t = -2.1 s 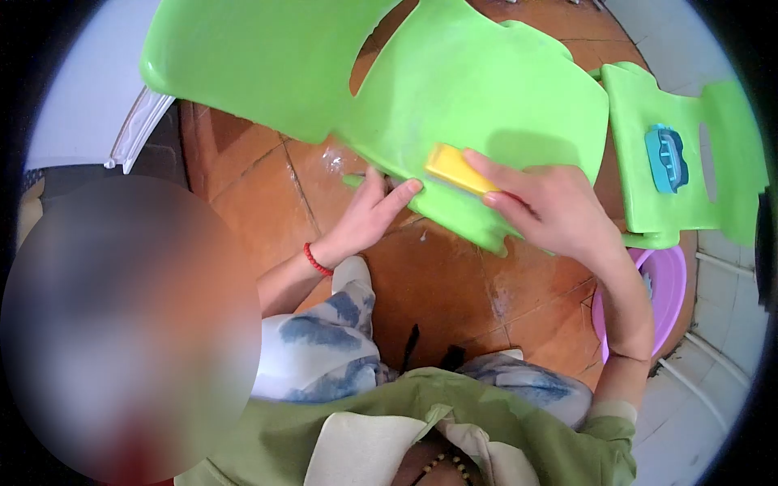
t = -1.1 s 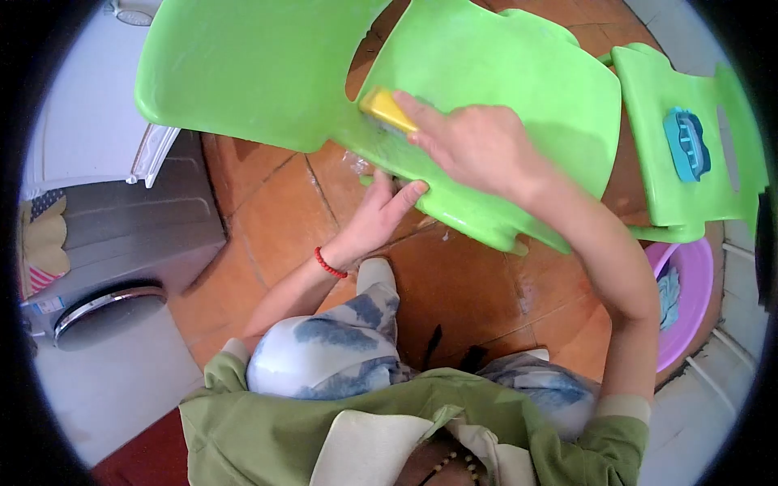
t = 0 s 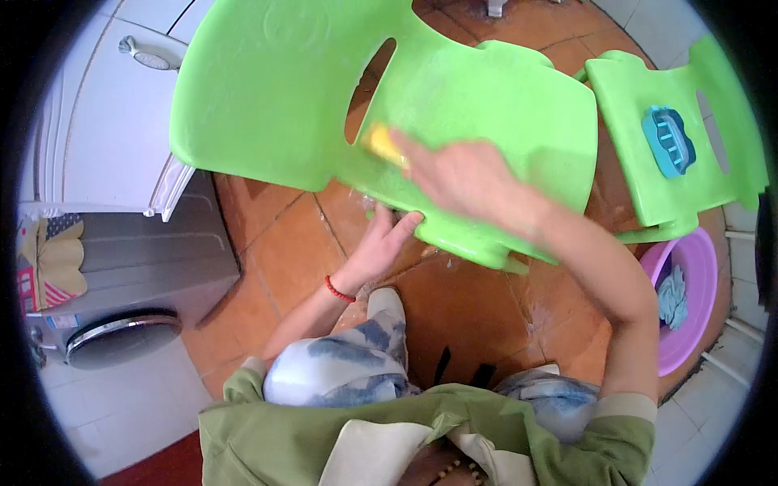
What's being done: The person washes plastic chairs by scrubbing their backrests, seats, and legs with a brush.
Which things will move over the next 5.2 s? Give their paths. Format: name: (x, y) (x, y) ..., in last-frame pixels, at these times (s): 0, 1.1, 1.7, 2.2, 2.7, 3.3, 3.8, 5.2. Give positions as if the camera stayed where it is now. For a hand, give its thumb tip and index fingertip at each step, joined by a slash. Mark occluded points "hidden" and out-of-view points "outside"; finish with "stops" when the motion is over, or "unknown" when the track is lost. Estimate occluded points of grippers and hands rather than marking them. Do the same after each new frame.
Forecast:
green plastic chair: (419, 103) (412, 118) (409, 118) (409, 126) (403, 129) (398, 131) (401, 129) (390, 131)
yellow scrub brush: (388, 145) (484, 79) (450, 122) (498, 175) (471, 264) (571, 134) (569, 126) (580, 147)
left hand: (420, 211)/(405, 180) (420, 214)/(405, 180) (419, 213)/(406, 183) (381, 203)/(371, 179) (363, 194)/(360, 177) (358, 194)/(363, 182) stops
right hand: (425, 167)/(409, 129) (499, 109)/(492, 74) (489, 154)/(473, 118) (536, 206)/(524, 164) (516, 268)/(499, 231) (575, 190)/(570, 148) (576, 174)/(569, 136) (576, 197)/(594, 153)

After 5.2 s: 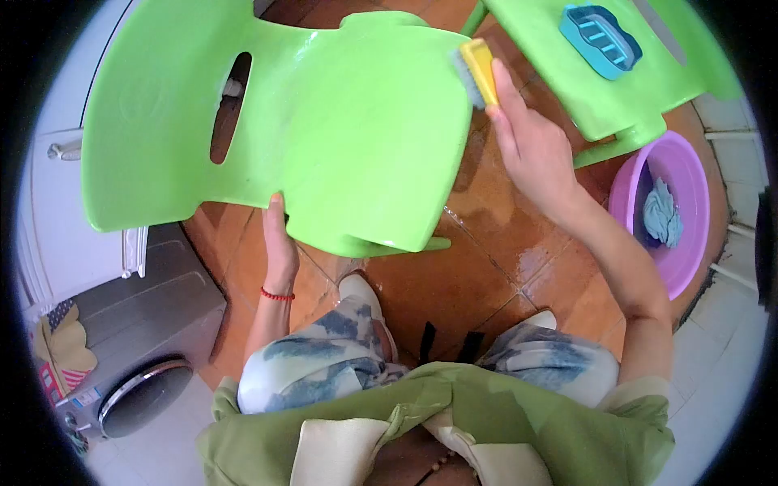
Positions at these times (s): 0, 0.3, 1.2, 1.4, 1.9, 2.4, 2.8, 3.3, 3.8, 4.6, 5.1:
green plastic chair: (292, 128) (282, 127) (269, 117) (248, 128) (208, 163) (195, 183) (213, 179) (218, 174) (226, 172) (233, 156) (245, 157)
yellow scrub brush: (478, 74) (432, 217) (278, 225) (240, 233) (218, 223) (258, 231) (272, 226) (269, 227) (274, 228) hidden hidden
left hand: (272, 197)/(284, 182) (270, 198)/(279, 185) (268, 207)/(278, 193) (214, 207)/(214, 181) (176, 208)/(188, 182) (180, 197)/(189, 171) (207, 186)/(206, 171) (216, 182)/(212, 174) (225, 183)/(218, 166) (240, 171)/(226, 156) (250, 165)/(242, 157)
right hand: (493, 130)/(496, 75) (468, 242)/(442, 207) (318, 229)/(274, 223) (268, 231)/(240, 233) (244, 229)/(223, 221) (263, 225)/(258, 217) (284, 234)/(277, 215) (280, 222)/(274, 208) (286, 223)/(278, 213) (295, 221)/(287, 210) (319, 218)/(313, 208)

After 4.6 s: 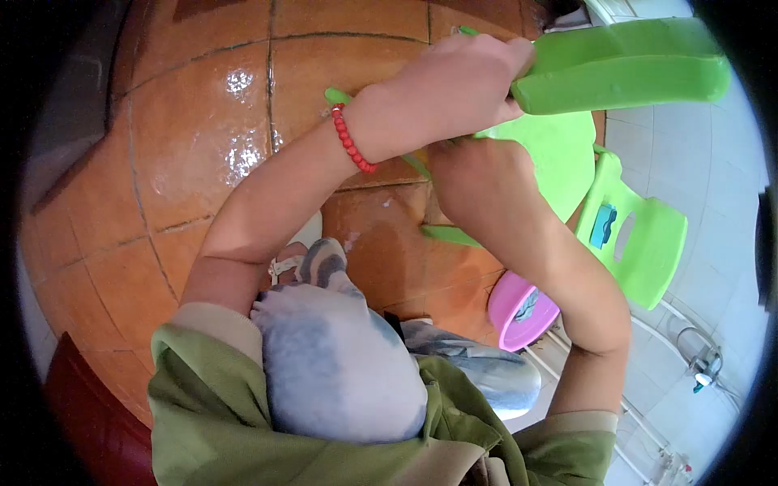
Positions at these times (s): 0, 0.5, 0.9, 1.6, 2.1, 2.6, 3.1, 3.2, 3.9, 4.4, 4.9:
green plastic chair: (559, 115) (563, 135) (577, 100) (579, 89) (578, 90) (575, 87) (577, 90) (579, 93) (578, 96) (575, 97) (575, 105)
yellow scrub brush: hidden hidden (376, 118) (356, 106) (366, 113) (374, 118) (346, 105) (323, 93) (344, 109) (323, 96) (329, 101)
left hand: (518, 102)/(516, 64) (525, 112)/(516, 86) (526, 110)/(522, 88) (527, 115)/(523, 102) (525, 121)/(522, 103) (525, 115)/(520, 102) (523, 123)/(516, 111) (523, 124)/(517, 112) (521, 125)/(516, 109) (521, 124)/(516, 110) (522, 136)/(515, 105)
right hand: (469, 181)/(451, 151) (433, 171)/(424, 150) (378, 131)/(397, 140) (366, 119)/(384, 112) (375, 126)/(382, 121) (368, 132)/(374, 117) (355, 128)/(355, 115) (341, 118)/(341, 106) (350, 132)/(358, 115) (336, 118)/(337, 107) (337, 125)/(337, 113)

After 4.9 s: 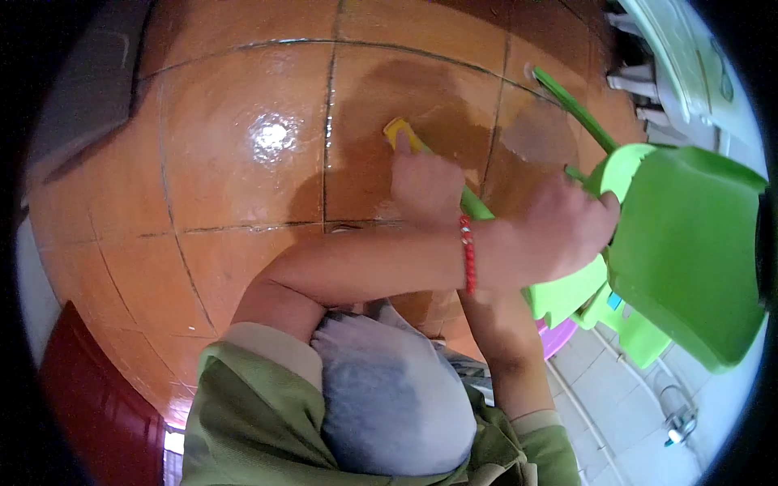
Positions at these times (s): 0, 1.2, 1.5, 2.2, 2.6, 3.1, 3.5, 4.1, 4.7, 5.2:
green plastic chair: (638, 231) (622, 203) (620, 230) (613, 235) (628, 281) (626, 269) (626, 269) (625, 266) (621, 263) (620, 257)
yellow scrub brush: (401, 135) (630, 239) (629, 299) (607, 293) (618, 279) (563, 256) (551, 262) (558, 253) (558, 268) (591, 259)
left hand: (586, 241)/(589, 212) (568, 279)/(575, 260) (562, 301)/(566, 286) (539, 303)/(552, 277) (637, 407)/(681, 392) (646, 385)/(686, 377) (644, 388)/(685, 381) (644, 386)/(685, 380) (644, 400)/(686, 379) (644, 398)/(688, 378)
right hand: (408, 166)/(406, 148) (618, 265)/(627, 259) (628, 310)/(629, 304) (587, 304)/(611, 300) (595, 293)/(613, 285) (530, 270)/(559, 269) (529, 268)/(557, 270) (531, 263)/(557, 264) (533, 286)/(559, 276) (557, 273)/(585, 277)

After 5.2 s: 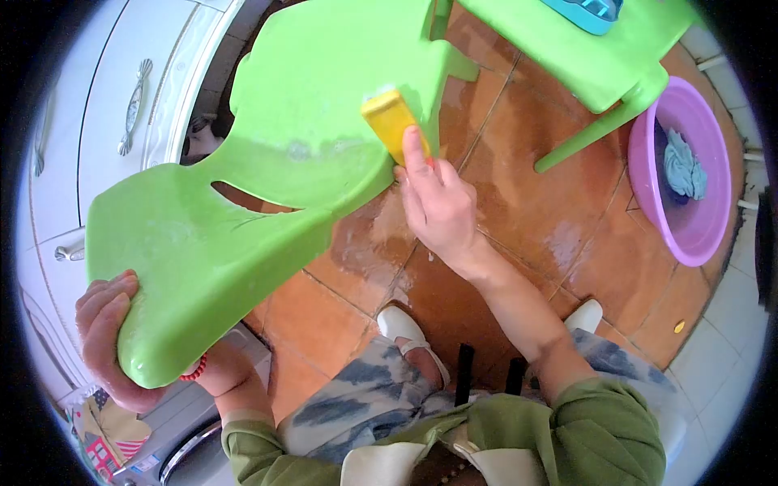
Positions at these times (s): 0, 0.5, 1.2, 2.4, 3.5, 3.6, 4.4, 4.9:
green plastic chair: (280, 168) (267, 167) (244, 189) (256, 184) (275, 171) (266, 173) (282, 155) (283, 160)
yellow scrub brush: (393, 123) (402, 201) (430, 184) (428, 245) (410, 183) (415, 229) (410, 203) (421, 221)
left hand: (173, 343)/(110, 290) (195, 326)/(107, 289) (184, 345)/(109, 292) (169, 327)/(113, 287) (177, 306)/(124, 266) (180, 312)/(126, 270) (108, 277)/(92, 266) (143, 306)/(105, 275)
right hand: (413, 180)/(420, 135) (416, 223)/(420, 187) (456, 204)/(441, 175) (456, 240)/(428, 227) (448, 210)/(421, 188) (452, 230)/(424, 216) (449, 222)/(419, 205) (444, 236)/(433, 211)

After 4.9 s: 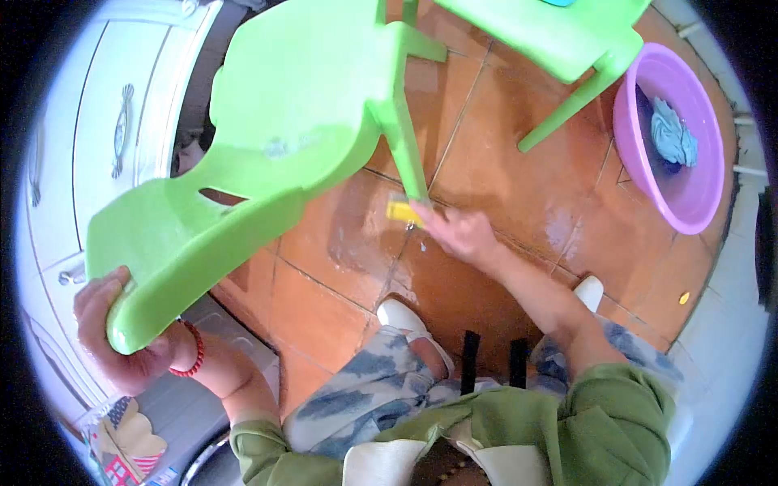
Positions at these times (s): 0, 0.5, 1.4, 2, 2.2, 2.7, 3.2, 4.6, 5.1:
green plastic chair: (261, 164) (271, 151) (289, 158) (287, 158) (282, 154) (265, 148) (248, 170) (239, 222) (239, 246)
yellow scrub brush: (406, 211) (414, 112) (420, 174) (431, 214) (422, 170) (385, 146) (383, 155) (374, 71) (376, 110)
left hand: (135, 307)/(102, 284) (133, 314)/(109, 283) (110, 321)/(95, 285) (101, 321)/(87, 286) (116, 312)/(100, 283) (145, 310)/(103, 286) (164, 325)/(120, 315) (177, 392)/(138, 360) (174, 378)/(156, 387)
right hand: (431, 225)/(417, 200) (415, 161)/(431, 131) (415, 208)/(433, 187) (427, 229)/(440, 210) (419, 199)/(439, 166) (399, 172)/(412, 121) (408, 170)/(419, 119) (385, 125)/(396, 73) (395, 145)/(395, 100)

